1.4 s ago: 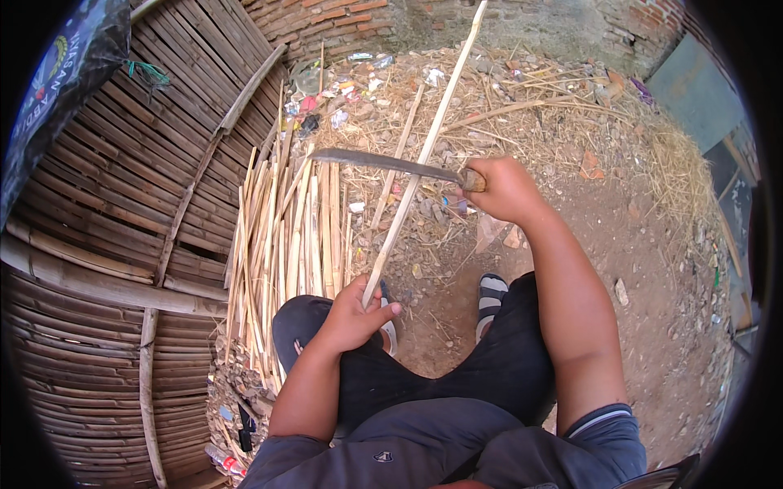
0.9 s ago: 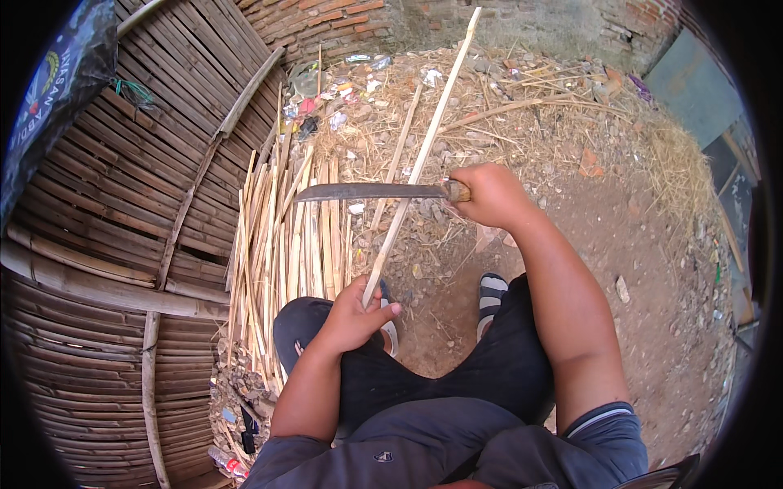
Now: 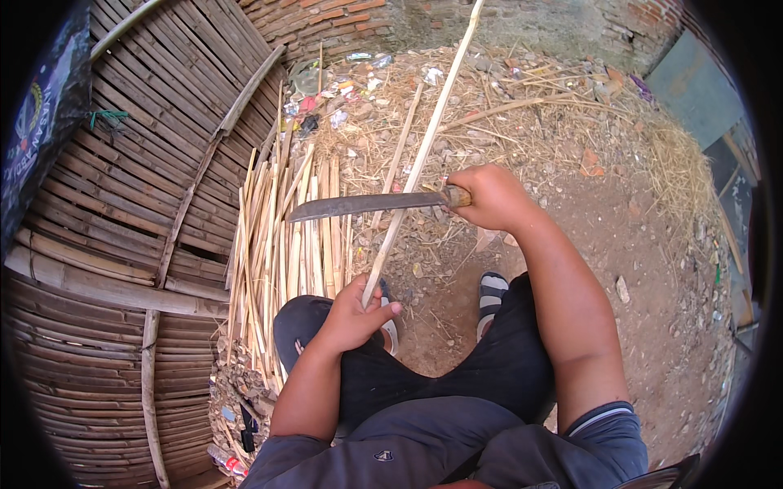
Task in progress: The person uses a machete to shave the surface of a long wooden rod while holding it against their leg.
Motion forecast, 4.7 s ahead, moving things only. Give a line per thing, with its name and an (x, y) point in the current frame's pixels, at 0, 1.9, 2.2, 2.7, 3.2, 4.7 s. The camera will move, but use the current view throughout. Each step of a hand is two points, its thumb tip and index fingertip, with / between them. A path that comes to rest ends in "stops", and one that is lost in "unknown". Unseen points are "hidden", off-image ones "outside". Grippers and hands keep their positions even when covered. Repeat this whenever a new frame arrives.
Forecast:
machete with wooden handle: (385, 202) (405, 164) (388, 200) (382, 216) (383, 204) (397, 181)
right hand: (457, 205)/(459, 197) (465, 187)/(471, 171) (453, 206)/(452, 188) (455, 212)/(451, 199) (455, 208)/(455, 195) (463, 198)/(466, 184)

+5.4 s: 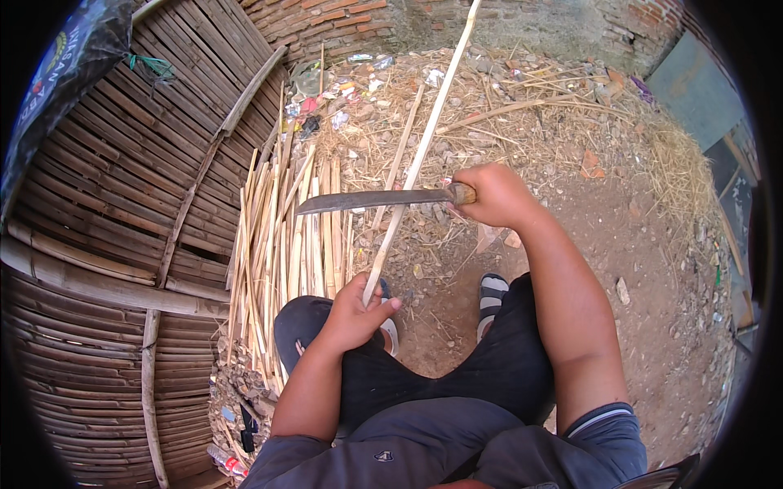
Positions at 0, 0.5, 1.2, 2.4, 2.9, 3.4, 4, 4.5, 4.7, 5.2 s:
machete with wooden handle: (391, 198) (391, 200) (391, 198) (389, 200) (387, 212) (385, 217) (397, 205) (390, 217) (425, 143) (384, 220)
right hand: (455, 208)/(461, 192) (454, 210)/(461, 197) (453, 212)/(458, 194) (452, 210)/(461, 194) (452, 213)/(459, 197) (451, 215)/(453, 198) (463, 207)/(465, 189) (462, 211)/(467, 196) (479, 181)/(486, 169) (455, 207)/(450, 190)

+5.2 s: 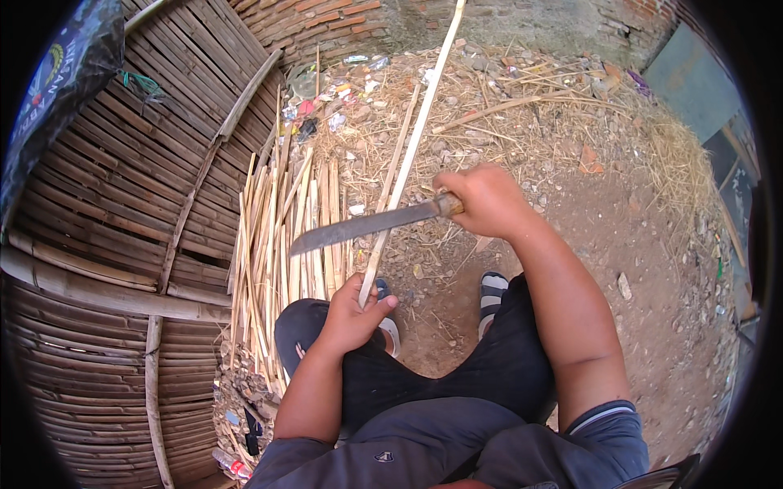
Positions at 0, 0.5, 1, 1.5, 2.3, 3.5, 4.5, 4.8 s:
machete with wooden handle: (382, 221) (383, 210) (413, 150) (418, 147) (387, 206) (413, 154) (372, 222) (402, 146)
right hand: (453, 206)/(447, 189) (452, 209)/(454, 195) (469, 183)/(478, 166) (466, 185)/(476, 168) (458, 207)/(457, 194) (469, 185)/(478, 167) (449, 217)/(442, 204) (465, 187)/(470, 169)

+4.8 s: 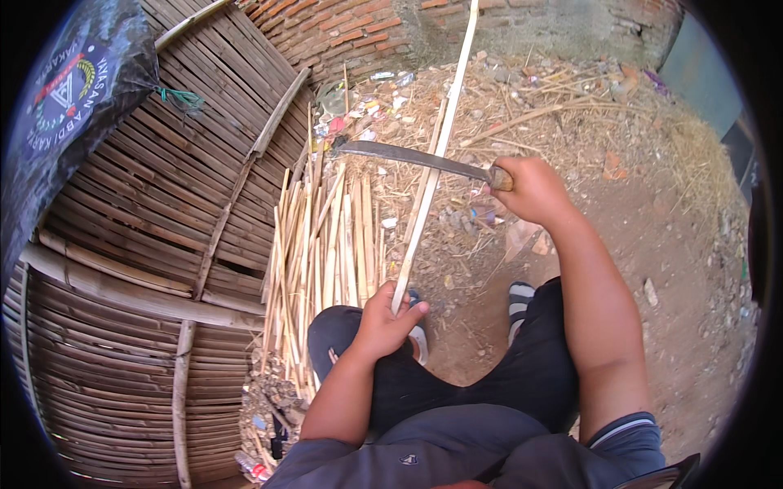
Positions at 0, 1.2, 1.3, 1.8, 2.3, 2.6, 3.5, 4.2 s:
machete with wooden handle: (428, 160) (437, 156) (421, 187) (429, 171) (430, 164) (399, 247) (429, 170) (421, 179)
long pale wooden rod: (439, 156) (437, 141) (434, 139) (433, 148) (432, 146) (422, 145) (428, 147) (433, 157)
left hand: (426, 304)/(409, 301) (419, 295)/(410, 293) (414, 292)/(410, 289) (424, 298)/(410, 292) (426, 303)/(408, 297) (422, 304)/(405, 297) (415, 292)/(408, 296) (416, 299)/(413, 303)
right hand: (488, 197)/(492, 179) (484, 192)/(497, 179) (475, 208)/(487, 193) (480, 202)/(491, 188) (484, 202)/(489, 187) (472, 235)/(469, 224) (480, 201)/(492, 184) (474, 212)/(483, 193)

